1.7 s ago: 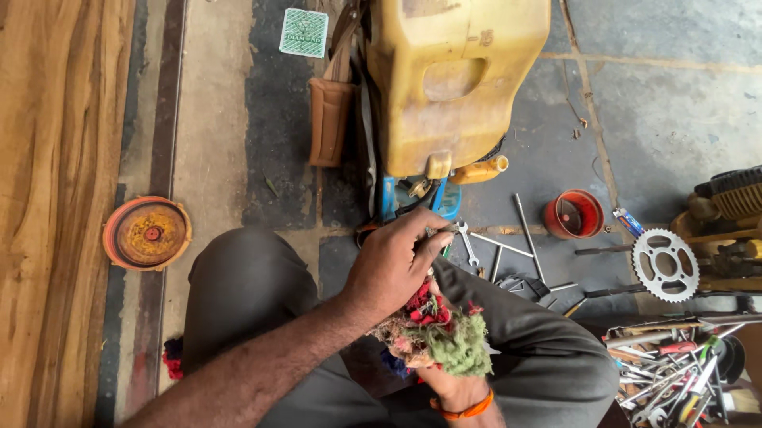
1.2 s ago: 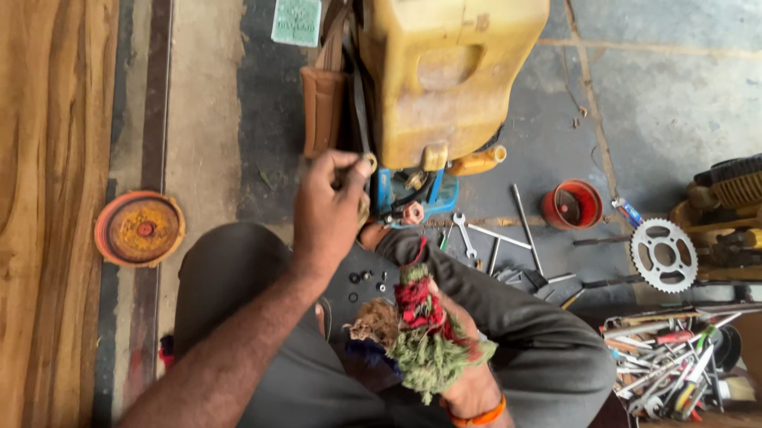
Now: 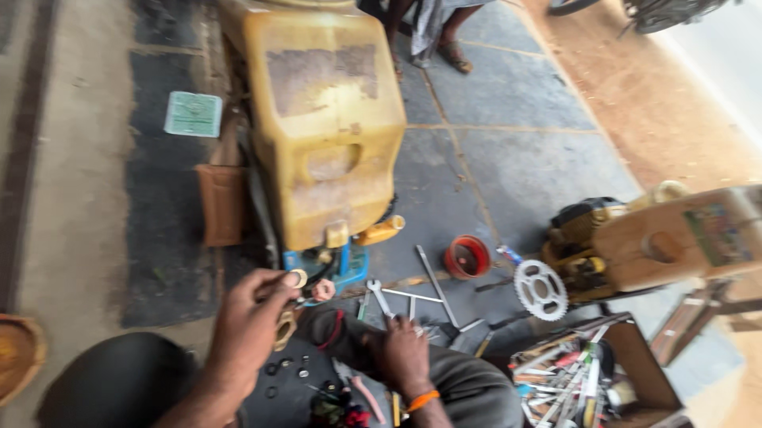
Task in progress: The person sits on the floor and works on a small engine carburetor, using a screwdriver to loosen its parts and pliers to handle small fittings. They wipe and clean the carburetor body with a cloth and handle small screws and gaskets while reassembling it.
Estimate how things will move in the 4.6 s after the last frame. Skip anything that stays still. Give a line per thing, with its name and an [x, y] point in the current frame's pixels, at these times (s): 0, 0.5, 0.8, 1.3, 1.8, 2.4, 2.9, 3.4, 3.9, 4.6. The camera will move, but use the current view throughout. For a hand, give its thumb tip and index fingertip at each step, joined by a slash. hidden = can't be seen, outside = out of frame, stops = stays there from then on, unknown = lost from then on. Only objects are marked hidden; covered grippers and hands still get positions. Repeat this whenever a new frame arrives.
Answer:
brass flanged carburetor body: [287, 319] [272, 321] [284, 316] [282, 319] [282, 320] [282, 319] [282, 318] [288, 312] [300, 308] [287, 310]
left hand: [291, 280]/[295, 284] [273, 281]/[277, 287] [284, 274]/[290, 278] [284, 281]/[288, 290] [287, 280]/[291, 289] [284, 279]/[289, 289] [286, 275]/[290, 287] [287, 270]/[292, 278] [299, 262]/[303, 270] [283, 263]/[292, 271]
right hand: [354, 334]/[377, 308] [465, 297]/[479, 265] [561, 273]/[644, 241] [371, 346]/[389, 315] [342, 342]/[350, 314] [340, 342]/[351, 313] [338, 340]/[349, 311] [334, 340]/[344, 327] [278, 369]/[275, 348] [254, 390]/[258, 369]

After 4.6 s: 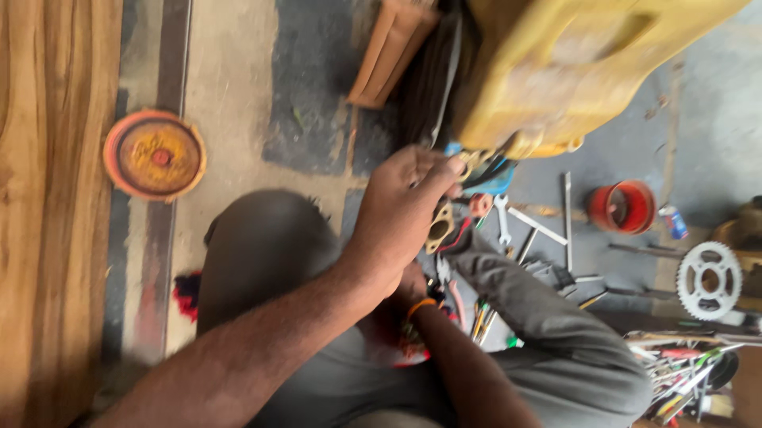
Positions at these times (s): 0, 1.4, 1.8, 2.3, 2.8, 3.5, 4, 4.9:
brass flanged carburetor body: [442, 216] [439, 213] [427, 210] [427, 208] [426, 209] [425, 210] [428, 211] [440, 219]
left hand: [457, 164]/[457, 173] [461, 170]/[456, 177] [447, 162]/[445, 172] [448, 163]/[443, 171] [446, 169]/[442, 182] [443, 166]/[439, 178] [451, 166]/[445, 178] [467, 164]/[460, 180]
right hand: [363, 260]/[369, 242] [430, 237]/[425, 241] [443, 224]/[437, 218] [447, 224]/[441, 218] [433, 232]/[423, 227] [417, 225]/[412, 243] [387, 213]/[407, 213] [375, 286]/[390, 279]

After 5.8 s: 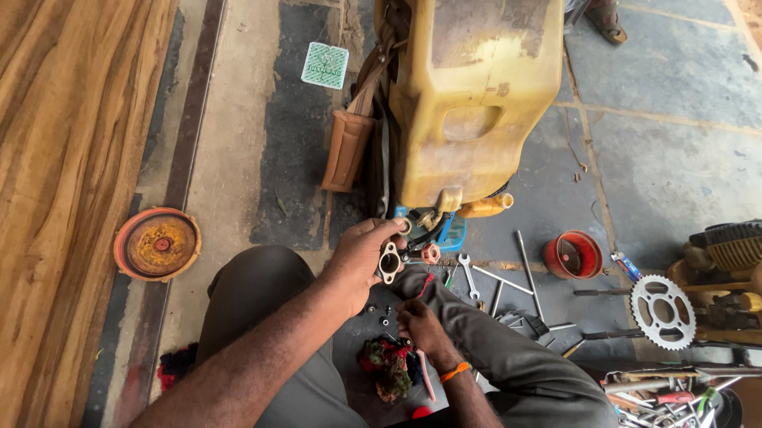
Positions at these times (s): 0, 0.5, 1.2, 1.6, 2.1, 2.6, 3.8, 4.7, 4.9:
small black ring seal: [402, 321] [403, 299] [401, 302] [400, 303] [422, 291] [431, 278] [400, 279] [411, 285] [410, 284]
left hand: [399, 220]/[402, 231] [395, 221]/[393, 232] [394, 220]/[393, 233] [394, 224]/[394, 234] [397, 223]/[395, 234] [403, 229]/[402, 239] [408, 233]/[407, 240] [404, 230]/[404, 239] [399, 223]/[399, 232]
right hand: [394, 305]/[388, 301] [414, 289]/[392, 284] [402, 298]/[390, 287] [399, 300]/[389, 291] [417, 284]/[409, 280] [439, 290]/[437, 281] [381, 312]/[398, 280] [404, 303]/[416, 275] [409, 299]/[416, 278]

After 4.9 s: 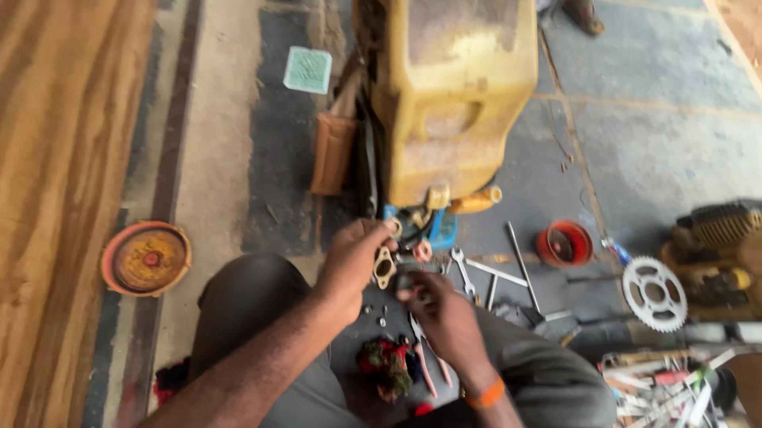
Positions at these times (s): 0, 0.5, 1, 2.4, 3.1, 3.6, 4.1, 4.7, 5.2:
brass flanged carburetor body: [385, 262] [379, 261] [389, 248] [388, 273] [406, 300] [403, 305] [396, 298] stops
small black ring seal: [405, 283] hidden hidden [447, 288] [441, 283] [438, 286] [439, 269] hidden hidden
left hand: [390, 223]/[390, 232] [384, 220]/[383, 230] [388, 201]/[393, 210] [404, 241]/[402, 245] [432, 276]/[434, 274] [431, 281]/[433, 280] [423, 275]/[420, 275] stops
right hand: [404, 298]/[410, 277] [367, 384]/[374, 379] [368, 311]/[374, 309] [455, 290]/[440, 276] [448, 285]/[440, 292] [442, 285]/[433, 286] [441, 283]/[454, 262] [434, 287]/[438, 274] [447, 284]/[449, 273]

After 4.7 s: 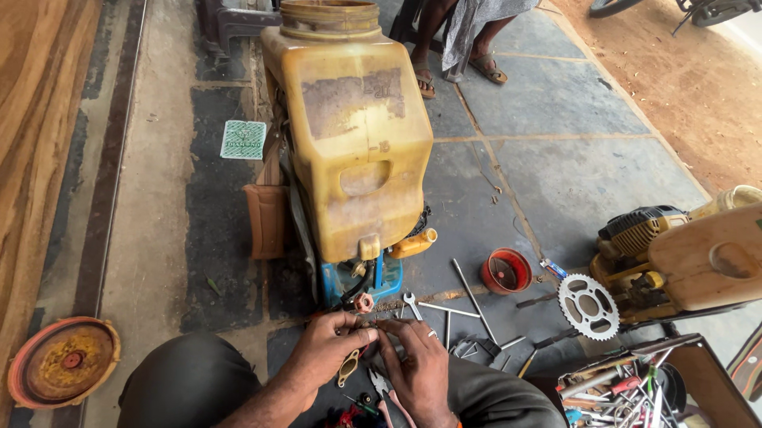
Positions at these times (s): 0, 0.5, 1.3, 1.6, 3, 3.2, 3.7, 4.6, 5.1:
brass flanged carburetor body: [349, 360] [345, 358] [345, 352] [341, 351] [330, 338] [332, 336] [343, 353] stops
left hand: [371, 333]/[370, 336] [369, 331]/[368, 332] [368, 326]/[364, 330] [363, 322]/[359, 327] [343, 299]/[350, 311] [345, 297]/[352, 309] [363, 319]/[367, 325] [367, 322]/[371, 331] [367, 321]/[372, 333]
right hand: [381, 338]/[382, 325] [394, 333]/[395, 321] [481, 298]/[492, 298] [454, 304]/[467, 280] [337, 367]/[335, 350] [370, 325]/[368, 312] [366, 342]/[378, 309] [370, 338]/[377, 316] [376, 338]/[383, 316]

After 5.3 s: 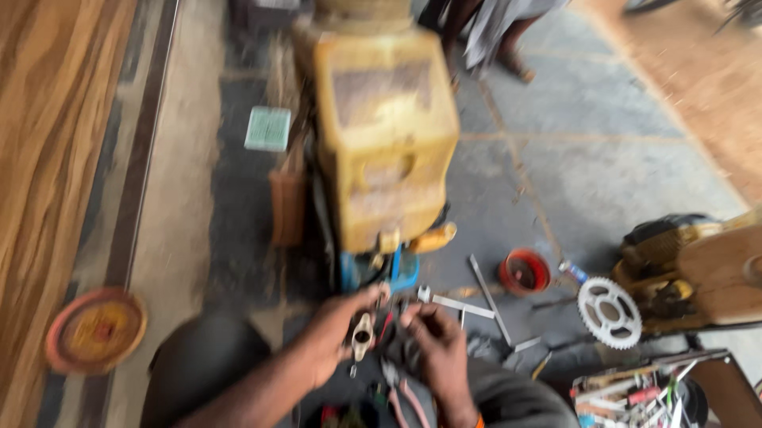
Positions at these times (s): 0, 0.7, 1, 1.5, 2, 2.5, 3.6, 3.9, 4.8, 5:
brass flanged carburetor body: [363, 333] [358, 320] [356, 320] [351, 314] [352, 315] [359, 320] [364, 326] stops
small black ring seal: [402, 308] [361, 325] [358, 323] [353, 320] [353, 321] [360, 331] hidden hidden hidden hidden
left hand: [373, 290]/[384, 305] [360, 282]/[373, 296] [357, 280]/[362, 298] [347, 278]/[355, 290] [347, 277]/[354, 286] [358, 283]/[362, 289] [374, 296]/[350, 277] stops
right hand: [406, 320]/[409, 312] [357, 347]/[365, 332] [348, 352]/[362, 331] [338, 358]/[355, 325] [337, 355]/[357, 326] [360, 343]/[375, 326] [364, 347]/[370, 334] [368, 347]/[371, 334] stops

